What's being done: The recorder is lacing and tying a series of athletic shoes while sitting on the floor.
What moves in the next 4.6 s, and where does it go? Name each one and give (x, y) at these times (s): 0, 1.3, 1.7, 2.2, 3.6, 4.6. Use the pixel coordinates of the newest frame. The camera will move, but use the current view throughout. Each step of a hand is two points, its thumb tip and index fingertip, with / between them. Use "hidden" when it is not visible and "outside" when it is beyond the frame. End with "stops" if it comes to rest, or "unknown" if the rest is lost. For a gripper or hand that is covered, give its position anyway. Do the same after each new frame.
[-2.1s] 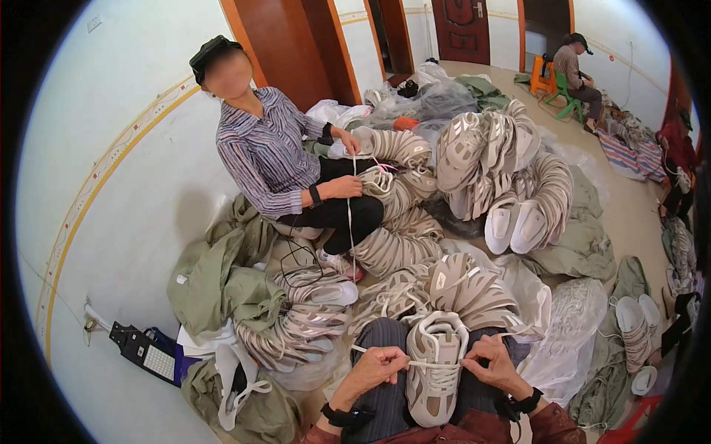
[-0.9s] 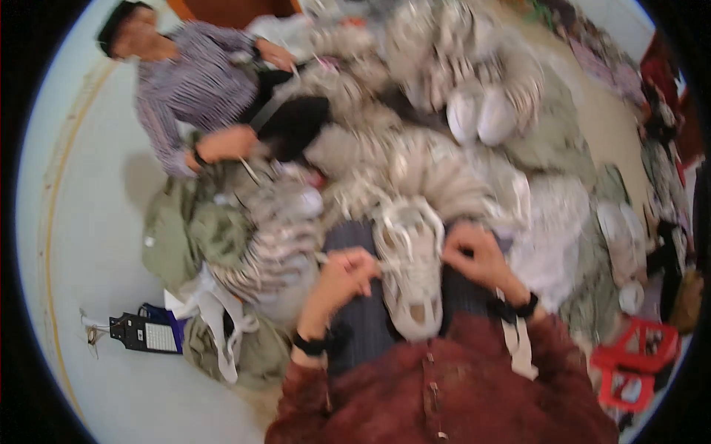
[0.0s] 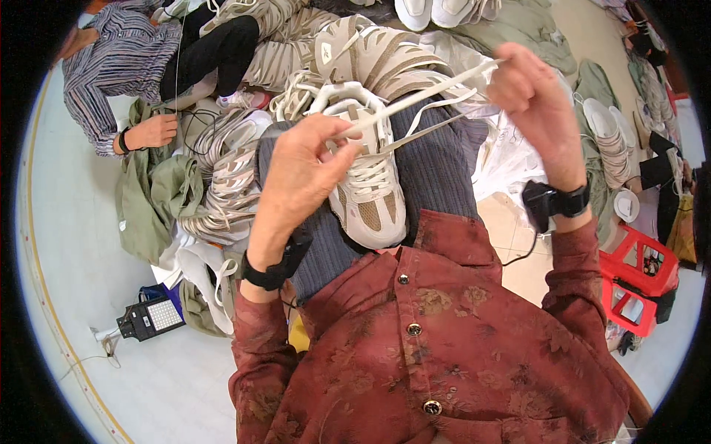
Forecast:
cream flat shoelace: (372, 155) (367, 163) (351, 165) (353, 166) (346, 166) (355, 169)
left hand: (352, 146)/(354, 138) (57, 179)/(65, 145) (115, 232)/(116, 215) (189, 227)/(193, 215) (271, 206)/(281, 200) (343, 182)/(361, 194)
right hand: (525, 61)/(494, 49) (535, 118)/(531, 108) (393, 146)/(394, 145) (387, 150)/(383, 148) (363, 162)/(357, 154) (293, 353)/(291, 338)

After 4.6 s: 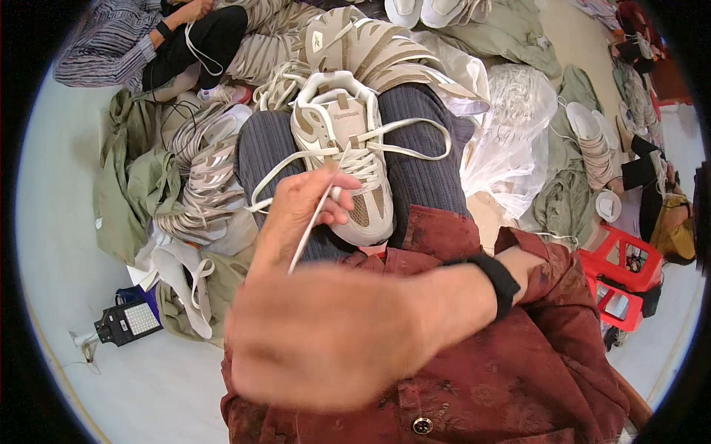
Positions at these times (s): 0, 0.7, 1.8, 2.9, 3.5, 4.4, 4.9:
cream flat shoelace: (349, 153) (349, 145) (348, 148) (344, 148) (343, 151) (337, 156) (341, 185)
left hand: (332, 171)/(350, 185) (207, 182)/(228, 185) (230, 186)/(247, 187) (216, 189)/(231, 186) (144, 237)/(157, 225) (138, 252)/(143, 226) (344, 223)/(333, 148)
right hand: (282, 355)/(281, 337) (414, 144)/(404, 130) (391, 159)/(372, 155) (386, 166)/(389, 165) (381, 145)/(397, 151) (383, 223)/(385, 217) (353, 203)/(350, 207)

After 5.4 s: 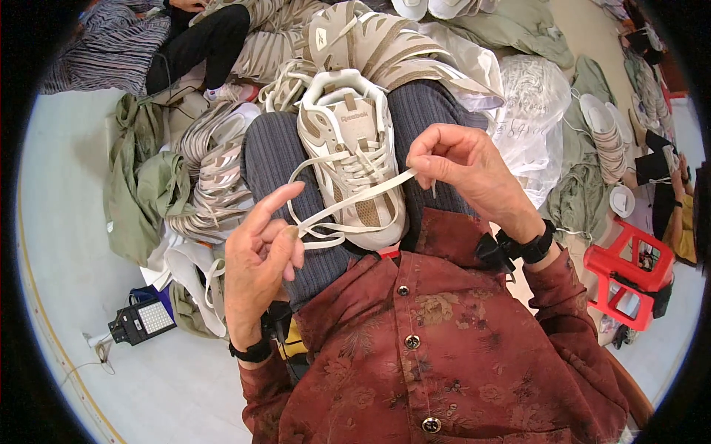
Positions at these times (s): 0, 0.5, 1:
cream flat shoelace: (353, 195) (348, 199) (359, 180)
left hand: (290, 231)/(294, 189) (278, 230)/(276, 197) (359, 197)/(366, 188)
right hand: (418, 164)/(416, 167) (407, 163)/(403, 164) (380, 173)/(380, 176)

